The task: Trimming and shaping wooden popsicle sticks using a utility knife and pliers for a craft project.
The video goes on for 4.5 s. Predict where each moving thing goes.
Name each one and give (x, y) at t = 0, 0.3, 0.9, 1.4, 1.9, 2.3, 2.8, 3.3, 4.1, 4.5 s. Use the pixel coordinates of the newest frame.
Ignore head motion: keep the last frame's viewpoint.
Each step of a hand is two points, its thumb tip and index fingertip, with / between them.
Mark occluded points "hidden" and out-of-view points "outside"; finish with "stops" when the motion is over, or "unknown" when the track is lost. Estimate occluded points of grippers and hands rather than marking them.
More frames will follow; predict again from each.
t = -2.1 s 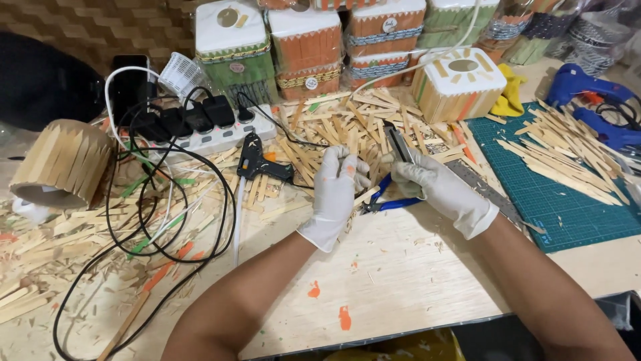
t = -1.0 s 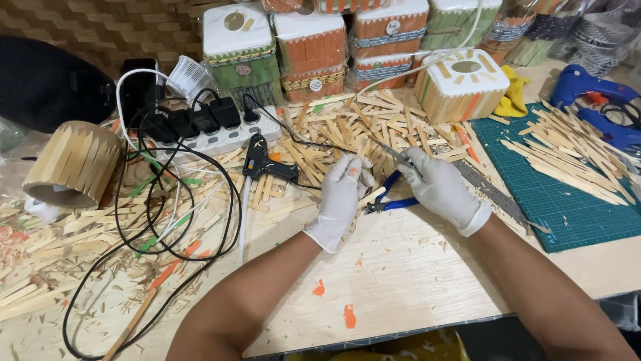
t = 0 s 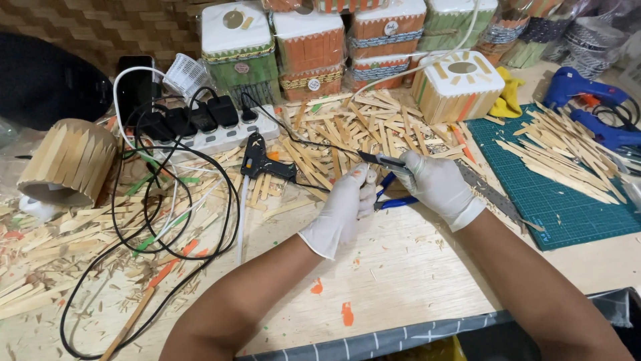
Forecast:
utility knife: (390, 162) (391, 168) (423, 140) (397, 163) (394, 165) (395, 164) (395, 169) (410, 149) (424, 148) (414, 139)
wooden popsicle stick: (365, 180) (367, 188) (377, 179) (369, 175) (370, 193) (372, 196) (370, 200) (396, 195) (385, 175) (364, 169)
left hand: (371, 176)/(370, 180) (373, 180)/(372, 189) (375, 178)/(389, 190) (369, 165)/(379, 171) (372, 169)/(383, 172) (376, 170)/(387, 174) (376, 181)/(379, 186) (397, 201)/(406, 218) (381, 179)/(389, 188) (361, 171)/(373, 175)
right hand: (399, 170)/(405, 166) (401, 171)/(407, 166) (426, 155)/(432, 145) (405, 168)/(413, 168) (403, 169)/(411, 172) (405, 171)/(411, 174) (404, 172)/(412, 171) (419, 164)/(421, 153) (398, 153)/(404, 174) (414, 154)/(406, 155)

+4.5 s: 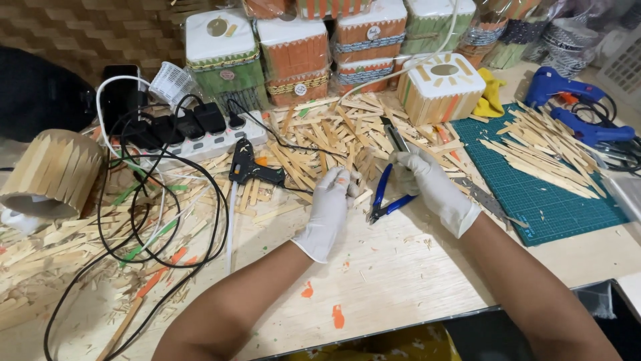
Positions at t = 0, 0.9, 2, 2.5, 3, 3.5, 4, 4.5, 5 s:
utility knife: (397, 140) (376, 170) (382, 152) (405, 142) (408, 147) (381, 163) (383, 157) (424, 162) (422, 149)
wooden popsicle stick: (350, 170) (353, 180) (361, 190) (369, 172) (365, 164) (337, 162) (345, 166) (351, 170) (350, 170)
left hand: (347, 173)/(358, 177) (352, 172)/(361, 179) (359, 185)/(365, 196) (365, 185)/(365, 188) (359, 168)/(354, 149) (331, 159)/(338, 154) (345, 170)/(353, 167) (350, 177)/(356, 171) (349, 175)/(359, 174)
right hand: (397, 155)/(390, 156) (389, 185)/(383, 171) (391, 172)/(393, 161) (399, 159)/(402, 168) (386, 159)/(392, 160) (360, 178)/(361, 176) (383, 167)/(376, 172) (415, 162)/(420, 174) (418, 150)/(423, 142)

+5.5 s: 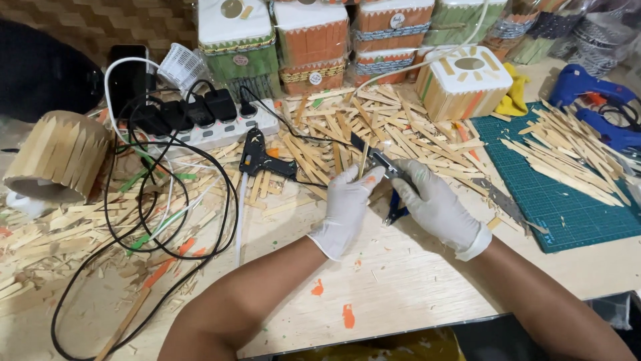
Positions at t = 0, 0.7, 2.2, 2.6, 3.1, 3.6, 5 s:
utility knife: (381, 159) (374, 163) (405, 163) (430, 158) (407, 144) (404, 144) (383, 165)
wooden popsicle stick: (363, 166) (361, 170) (353, 168) (349, 163) (350, 160) (356, 161) (362, 172)
left hand: (382, 174)/(365, 166) (378, 170)/(370, 169) (374, 167)/(368, 162) (361, 160)/(363, 166) (350, 165)/(365, 162) (365, 172)/(363, 159) (387, 175)/(377, 164)
right hand: (394, 180)/(391, 167) (385, 181)/(383, 174) (404, 179)/(402, 158) (438, 170)/(433, 153) (407, 157)/(411, 144) (407, 155)/(397, 161) (393, 179)/(385, 190)

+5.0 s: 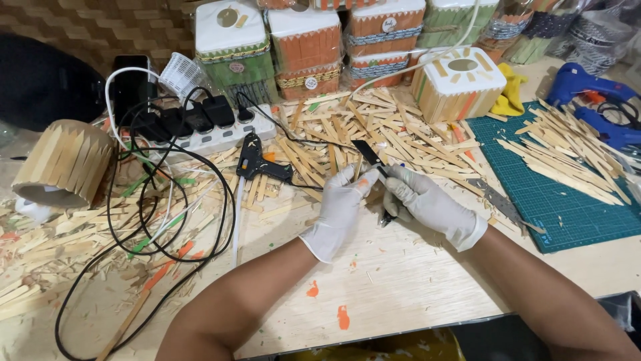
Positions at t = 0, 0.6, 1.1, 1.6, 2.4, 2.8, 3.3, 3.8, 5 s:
utility knife: (378, 165) (379, 170) (386, 166) (397, 163) (395, 172) (393, 175) (392, 175) (387, 184) (392, 179)
wooden popsicle stick: (358, 172) (356, 173) (354, 164) (358, 162) (364, 184) (364, 189) (365, 197) (365, 208) (370, 195)
blue-handled cutting pliers: (388, 215) (388, 215) (388, 215) (388, 215) (388, 215) (388, 215) (388, 215) (388, 215) (403, 196)
left hand: (382, 175)/(372, 165) (381, 172)/(373, 166) (371, 167)/(371, 167) (358, 164)/(367, 160) (367, 178)/(376, 186) (369, 182)/(375, 189) (372, 191)/(374, 199) (367, 201)/(369, 212) (375, 185)/(382, 191)
right hand: (388, 179)/(380, 191) (384, 168)/(371, 198) (394, 182)/(386, 190) (396, 179)/(390, 180) (389, 184)/(404, 171) (390, 186)/(407, 175) (384, 187)/(405, 174) (379, 192)/(399, 178) (388, 185)/(402, 176)

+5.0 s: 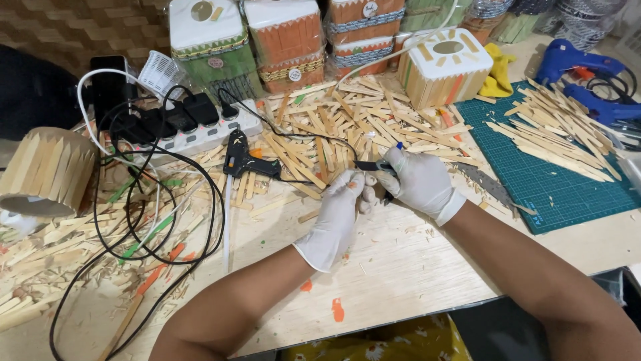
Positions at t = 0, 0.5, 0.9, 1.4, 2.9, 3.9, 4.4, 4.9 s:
utility knife: (382, 167) (378, 174) (373, 181) (394, 147) (383, 172) (378, 178) (401, 154) (412, 153)
wooden popsicle stick: (360, 186) (357, 205) (357, 209) (346, 181) (363, 193) (363, 205) (376, 189) (371, 183)
blue-handled cutting pliers: (392, 185) (390, 185) (394, 170) (417, 160) stops
left hand: (364, 176)/(371, 181) (361, 187)/(364, 196) (358, 200)/(354, 212) (345, 173)/(350, 185) (366, 185)/(370, 195) (365, 200)/(365, 210) (377, 192)/(384, 202) (362, 185)/(378, 190)
right hand: (377, 175)/(391, 165) (372, 181)/(389, 167) (367, 192)/(385, 175) (389, 158)/(402, 147) (378, 181)/(389, 170) (371, 186)/(388, 173) (396, 165)/(404, 159) (413, 158)/(409, 162)

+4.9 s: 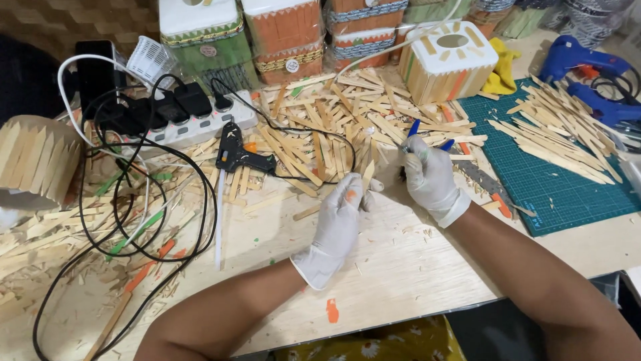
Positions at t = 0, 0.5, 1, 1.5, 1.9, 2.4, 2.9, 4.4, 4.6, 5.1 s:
utility knife: (409, 151) (399, 157) (451, 114) (594, 99) (590, 106) (414, 121) (395, 129) (422, 106) (404, 125) (386, 141)
wooden popsicle stick: (366, 182) (368, 190) (391, 150) (559, 145) hidden hidden hidden hidden hidden hidden
wooden popsicle stick: hidden hidden hidden hidden hidden hidden hidden (393, 132) (374, 154) (357, 163)
left hand: (356, 184)/(373, 188) (357, 171)/(381, 184) (351, 174)/(379, 185) (368, 185)/(374, 183) (366, 186)/(380, 190) (410, 232)/(410, 241) (408, 230)/(402, 240) (375, 190)/(372, 165) (368, 172)/(364, 155) (366, 167)/(358, 162)
right hand: (410, 156)/(405, 160) (366, 176)/(374, 167) (414, 118)/(421, 115) (562, 115)/(571, 106) (576, 117)/(580, 113) (408, 136)/(409, 125) (397, 143)/(404, 133) (384, 117)/(389, 118) (374, 144)/(378, 151) (343, 155)/(352, 157)

